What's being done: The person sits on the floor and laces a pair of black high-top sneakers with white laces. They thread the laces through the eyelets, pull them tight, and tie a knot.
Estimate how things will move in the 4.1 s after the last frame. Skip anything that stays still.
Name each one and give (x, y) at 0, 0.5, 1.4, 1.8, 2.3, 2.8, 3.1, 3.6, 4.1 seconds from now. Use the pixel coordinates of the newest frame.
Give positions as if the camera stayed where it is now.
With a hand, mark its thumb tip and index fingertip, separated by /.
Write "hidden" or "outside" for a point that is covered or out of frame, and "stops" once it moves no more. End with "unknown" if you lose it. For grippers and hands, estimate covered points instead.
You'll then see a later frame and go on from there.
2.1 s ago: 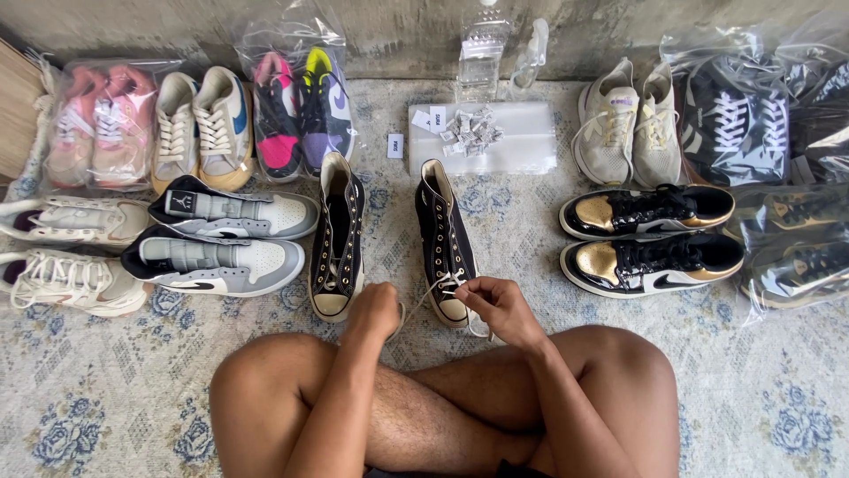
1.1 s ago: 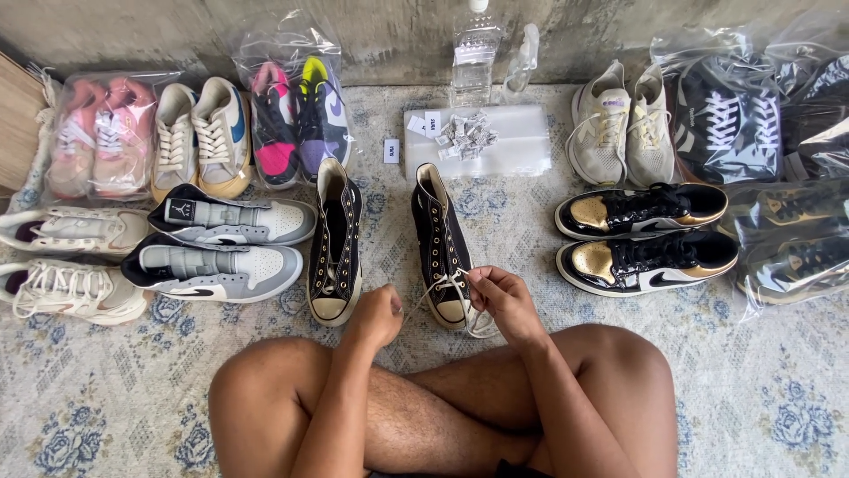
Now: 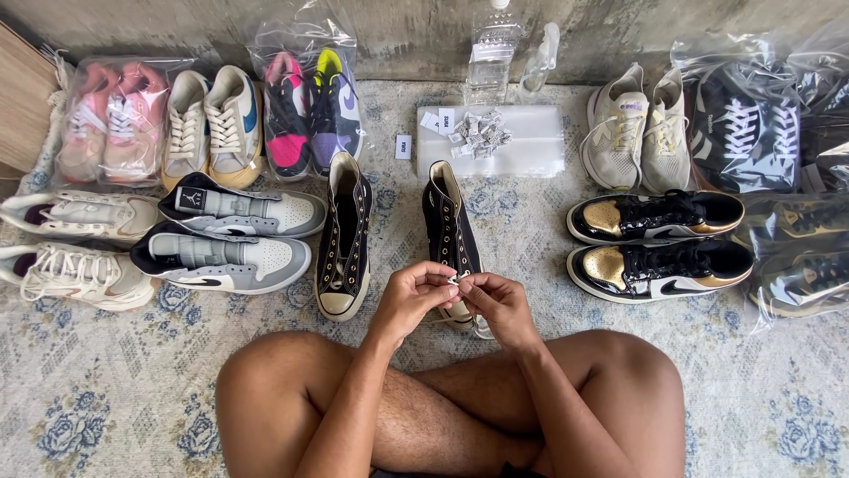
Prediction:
right hand: (463, 284)/(459, 285) (461, 284)/(458, 285) (457, 300)/(453, 299) (462, 288)/(447, 300) (464, 289)/(459, 295) (452, 301)/(456, 285) (460, 294)/(457, 285) stops

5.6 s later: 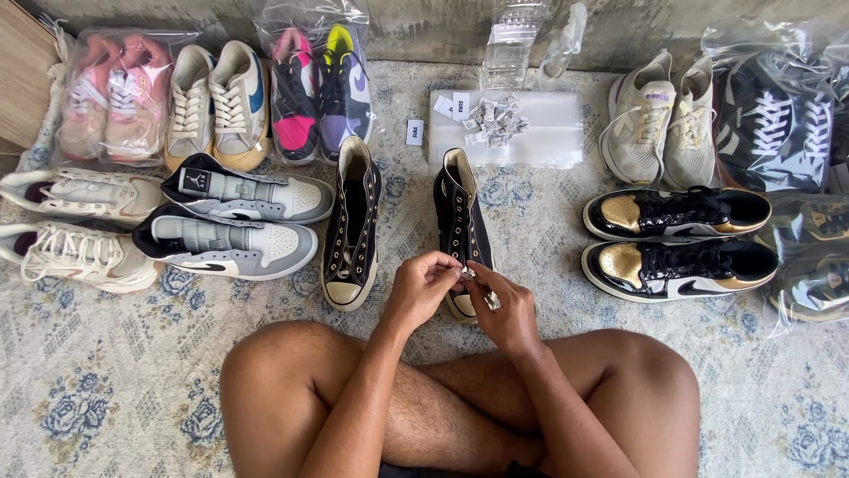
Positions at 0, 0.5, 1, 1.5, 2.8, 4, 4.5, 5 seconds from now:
white shoelace: (467, 274) (466, 273) (465, 275) (468, 274) (456, 274) (446, 303) (447, 291) (470, 281)
left hand: (455, 273)/(459, 268) (456, 274)/(458, 270) (457, 274)/(457, 268) (461, 276)/(463, 272) (410, 228)/(416, 225) outside (338, 189)/(340, 182) (429, 297)/(430, 298)
right hand: (472, 283)/(471, 264) (474, 283)/(472, 263) (471, 281)/(468, 278) (472, 282)/(467, 281) (471, 289)/(469, 288) (466, 302)/(462, 295) (496, 307)/(485, 307) (501, 289)/(488, 290)

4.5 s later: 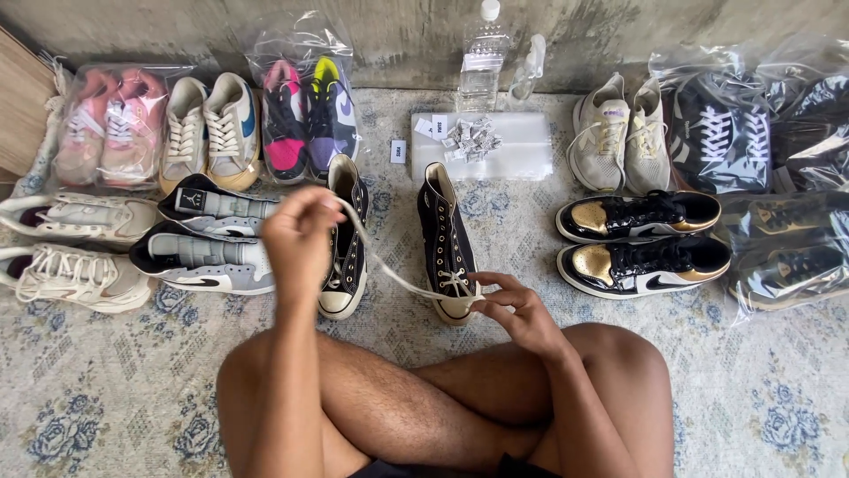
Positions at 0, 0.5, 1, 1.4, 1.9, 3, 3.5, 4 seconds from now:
white shoelace: (431, 292) (453, 288) (462, 292) (467, 282) (453, 272) (449, 267) (455, 277) (450, 284)
left hand: (329, 200)/(331, 193) (416, 306)/(417, 308) (473, 305)/(478, 278) (457, 283)/(461, 288) (447, 272)/(452, 280) (424, 256)/(428, 263) (451, 277)/(454, 275) (443, 294)/(444, 291)
right hand: (477, 307)/(467, 308) (481, 291)/(469, 292) (476, 294)/(465, 292) (467, 290)/(457, 283) (454, 276)/(451, 267) (464, 275)/(455, 274) (452, 281)/(446, 284) (452, 293)/(445, 287)

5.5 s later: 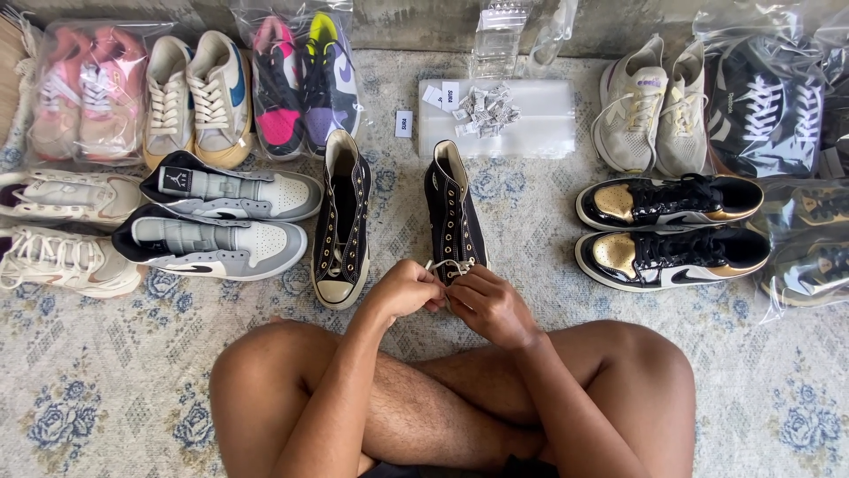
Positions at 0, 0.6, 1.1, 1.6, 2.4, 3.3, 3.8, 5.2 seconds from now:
white shoelace: (448, 271) (457, 272) (463, 268) (452, 272) (455, 273) (461, 274) (471, 270) (469, 274)
left hand: (440, 293)/(443, 297) (447, 290)/(446, 288) (458, 275)/(457, 273) (453, 294)/(446, 292) (451, 283)/(450, 284) (452, 281)/(454, 282) (449, 282)/(450, 284) (414, 244)/(414, 241)
right hand: (451, 292)/(451, 297) (455, 289)/(463, 293) (466, 278)/(471, 270) (452, 299)/(456, 287) (463, 284)/(465, 279) (473, 275)/(468, 273) (503, 262)/(497, 258) (539, 242)/(536, 247)

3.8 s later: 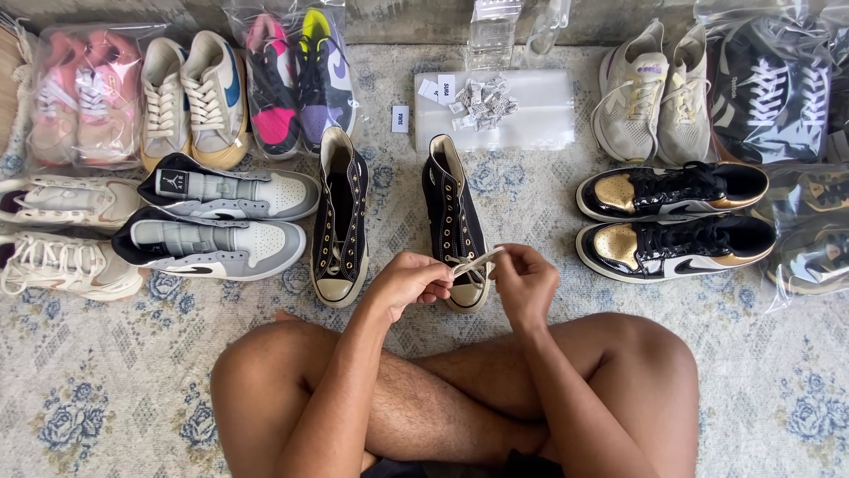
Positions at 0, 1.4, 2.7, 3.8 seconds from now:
left hand: (449, 277)/(450, 278) (413, 239)/(413, 236) (453, 261)/(450, 276) (461, 284)/(457, 282)
right hand: (503, 256)/(497, 252) (540, 235)/(537, 241) (470, 280)/(474, 281) (471, 268)/(480, 271)

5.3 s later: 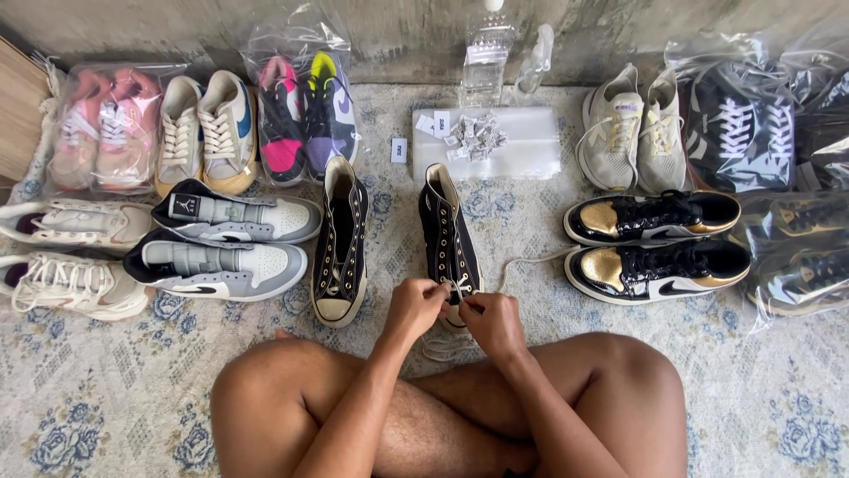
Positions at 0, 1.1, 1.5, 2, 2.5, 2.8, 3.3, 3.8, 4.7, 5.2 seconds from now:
left hand: (448, 292)/(447, 302) (454, 296)/(454, 294) (448, 299)/(451, 301) (459, 331)/(455, 340) (469, 333)/(458, 345) (466, 330)/(459, 342) (467, 330)/(463, 337) (442, 301)/(451, 293) (397, 312)/(401, 317) (431, 308)/(424, 296)
right hand: (462, 305)/(460, 304) (468, 310)/(460, 298) (460, 293)/(453, 278) (450, 303)/(462, 295) (455, 302)/(459, 295) (464, 298)/(462, 295) (460, 301)/(461, 294) (460, 301)/(457, 292) (473, 296)/(469, 285) (468, 296)/(469, 279)

